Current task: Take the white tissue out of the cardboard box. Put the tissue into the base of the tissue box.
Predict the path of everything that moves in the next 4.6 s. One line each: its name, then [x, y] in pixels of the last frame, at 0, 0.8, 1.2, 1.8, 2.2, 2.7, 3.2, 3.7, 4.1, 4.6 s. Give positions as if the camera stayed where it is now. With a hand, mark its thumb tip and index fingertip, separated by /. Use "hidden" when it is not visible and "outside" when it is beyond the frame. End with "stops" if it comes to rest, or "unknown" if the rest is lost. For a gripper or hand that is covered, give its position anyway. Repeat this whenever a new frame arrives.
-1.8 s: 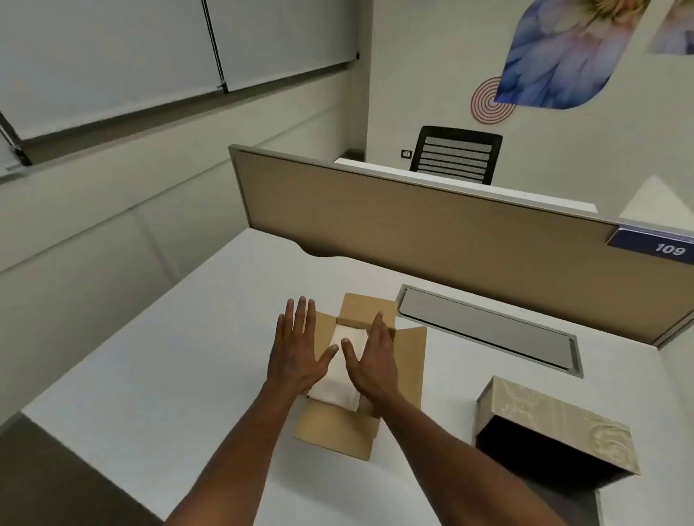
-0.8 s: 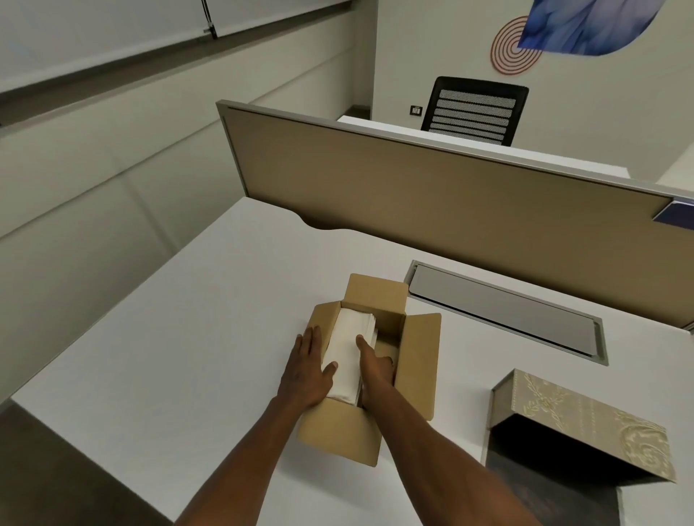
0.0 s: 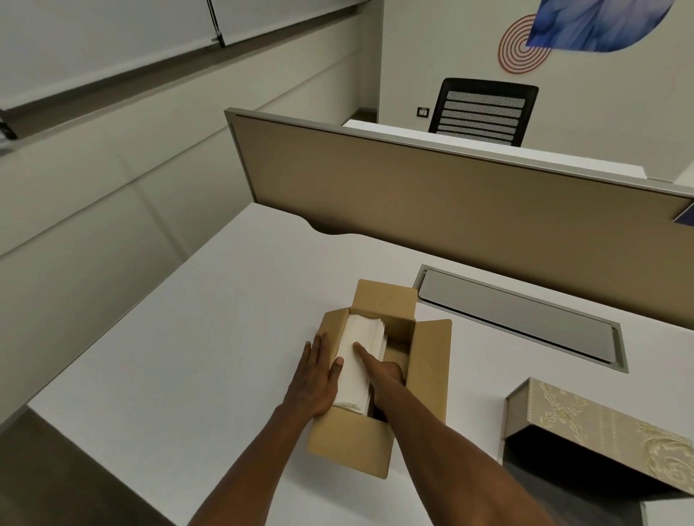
stack of white tissues: [359, 363] [358, 361] [358, 361] [360, 362] [369, 357] [380, 359] [407, 388] [500, 424] [555, 445] [547, 505]
left hand: [340, 360]/[322, 333] [337, 362]/[320, 334] [338, 362]/[320, 335] [345, 365]/[320, 334] [364, 369]/[347, 337] [334, 318]/[360, 329] [391, 358]/[395, 352] [486, 463]/[459, 415] [538, 489]/[471, 426] [493, 508]/[464, 451]
right hand: [354, 343]/[373, 365] [357, 340]/[385, 355] [353, 344]/[381, 356] [350, 357]/[377, 359] [362, 341]/[356, 346] [385, 341]/[375, 340] [411, 361]/[398, 357] [500, 391]/[475, 377] [556, 425]/[536, 402] [660, 455]/[571, 452]

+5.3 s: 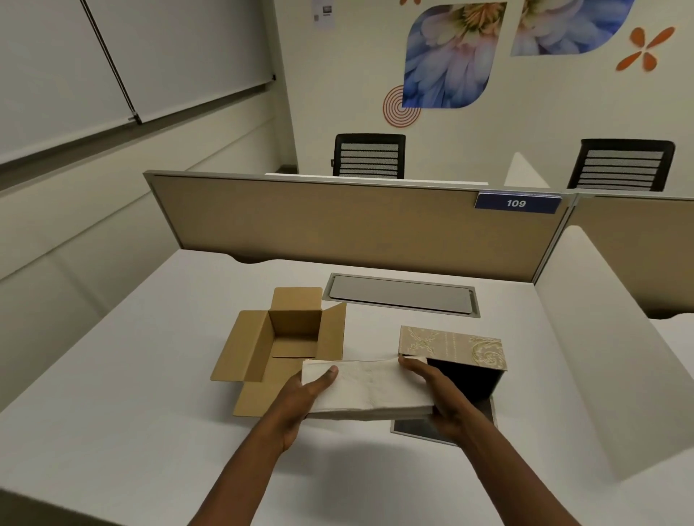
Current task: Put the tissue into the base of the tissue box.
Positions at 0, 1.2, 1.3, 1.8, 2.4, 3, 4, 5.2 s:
stack of white tissues: [368, 388] [436, 438] [442, 433] [453, 403] stops
left hand: [337, 367]/[332, 369] [405, 424]/[399, 415] [411, 421]/[407, 410] [425, 372]/[424, 378] [416, 376]/[416, 378] [447, 403]/[451, 382] [421, 396]/[411, 370] [409, 385]/[393, 380]
right hand: [397, 362]/[396, 367] [473, 426]/[470, 431] [476, 424]/[476, 428] [485, 391]/[486, 399] [490, 391]/[490, 396] [461, 411]/[455, 387] [480, 412]/[491, 385] [497, 405]/[491, 399]

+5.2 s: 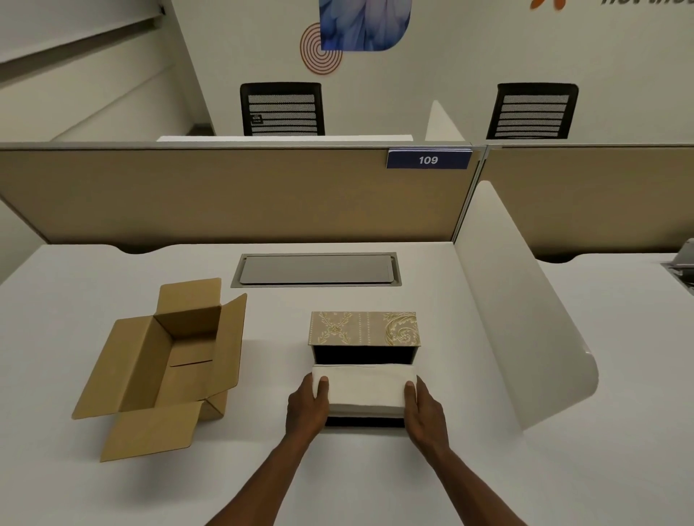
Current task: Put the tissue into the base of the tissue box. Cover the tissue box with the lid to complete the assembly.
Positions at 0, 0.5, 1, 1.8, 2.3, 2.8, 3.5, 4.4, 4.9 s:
stack of white tissues: [364, 389] [364, 390] [364, 390] [365, 398] [365, 406] [364, 408] [365, 412] [363, 394] [362, 383]
beige patterned tissue box lid: [364, 336] [364, 336] [363, 335] [365, 361] [365, 367] [366, 367] [366, 371] [362, 383] [365, 385]
left hand: [322, 378]/[309, 372] [313, 400]/[308, 416] [362, 387]/[368, 422] [359, 391]/[364, 418] [359, 394]/[363, 416] [359, 397]/[364, 417] [342, 415]/[343, 414] [361, 416]/[371, 420] [359, 424]/[372, 425]
right hand: [411, 385]/[408, 376] [407, 324]/[418, 310] [353, 329]/[365, 311] [346, 364]/[364, 351] [349, 372]/[359, 365] [347, 374]/[359, 367] [346, 381]/[357, 366] [336, 405]/[368, 384] [349, 408]/[362, 383]

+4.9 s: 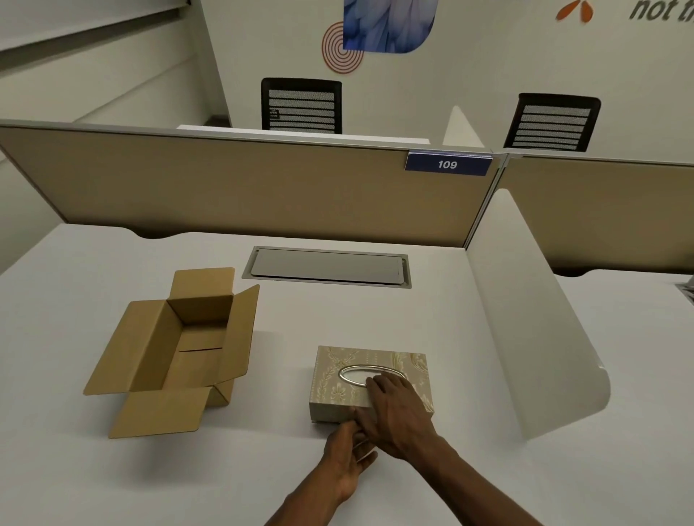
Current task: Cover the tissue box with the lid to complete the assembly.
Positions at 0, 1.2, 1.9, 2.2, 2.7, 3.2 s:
left hand: [363, 422]/[376, 424] [365, 421]/[376, 424] [358, 428]/[351, 390] [353, 426]/[350, 388] [361, 417]/[352, 374] [326, 382]/[321, 379]
right hand: [355, 405]/[369, 381] [366, 412]/[375, 385] [378, 425]/[383, 395] [389, 420]/[395, 394] [398, 417]/[405, 381] [420, 392]/[413, 388]

